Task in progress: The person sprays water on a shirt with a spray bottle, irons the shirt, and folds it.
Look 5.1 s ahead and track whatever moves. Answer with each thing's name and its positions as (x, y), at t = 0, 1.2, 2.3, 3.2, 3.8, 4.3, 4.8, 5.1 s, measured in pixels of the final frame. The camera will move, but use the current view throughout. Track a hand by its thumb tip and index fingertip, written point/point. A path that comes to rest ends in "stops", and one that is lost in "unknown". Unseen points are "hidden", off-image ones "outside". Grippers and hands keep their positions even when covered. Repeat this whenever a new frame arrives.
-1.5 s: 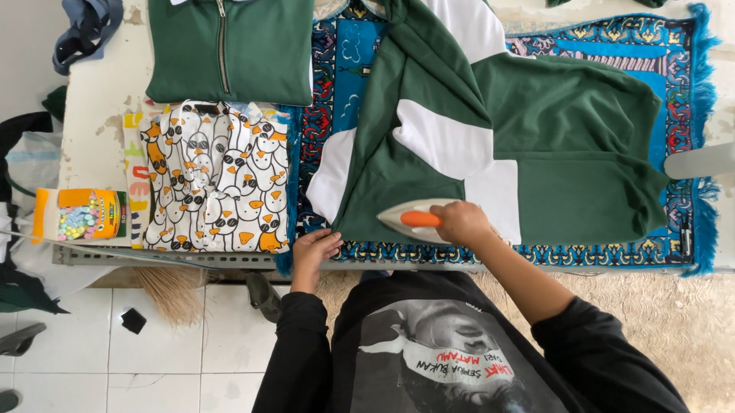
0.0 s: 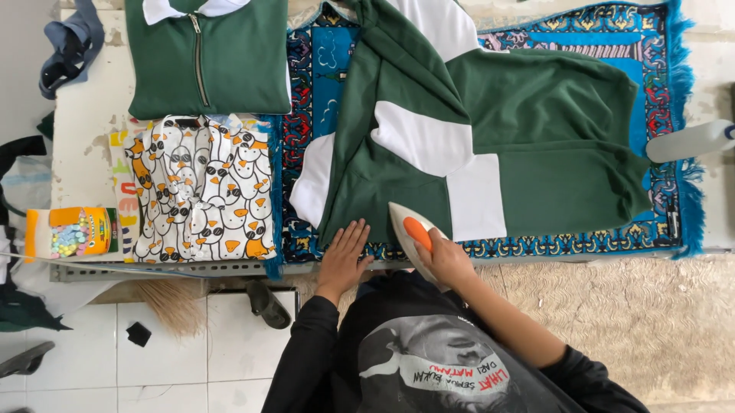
white iron with orange handle: (418, 239) (411, 241) (381, 243) (377, 244) (373, 250) (477, 236) (554, 225) (647, 263)
left hand: (374, 254)/(370, 225) (372, 227)/(377, 201) (352, 219)/(361, 194) (326, 244)/(316, 237) (321, 243)/(319, 247) (322, 234)/(314, 235) (414, 238)/(412, 209) (409, 236)/(403, 208)
right hand: (414, 245)/(430, 241) (403, 241)/(420, 245) (375, 244)/(390, 248) (372, 247)/(387, 248) (375, 265)/(376, 246) (475, 254)/(483, 253) (573, 233)/(577, 229) (666, 248)/(670, 256)

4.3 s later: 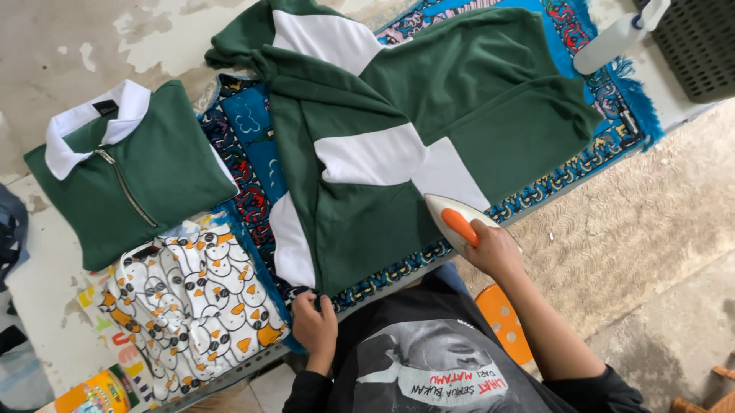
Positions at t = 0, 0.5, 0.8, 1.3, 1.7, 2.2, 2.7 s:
white iron with orange handle: (464, 227) (527, 181) (624, 177) (698, 82) (680, 92) (664, 97) (664, 97)
left hand: (323, 298)/(317, 302) (409, 259)/(394, 233) (404, 258)/(386, 236) (396, 267)/(367, 256) (399, 276)/(370, 268) (342, 269)/(309, 276) (328, 266)/(299, 272)
right hand: (470, 249)/(477, 244) (547, 184)/(548, 178) (633, 159)/(640, 164) (691, 97)/(723, 77) (665, 110)/(687, 94) (557, 129)/(577, 110) (293, 65)/(281, 51)

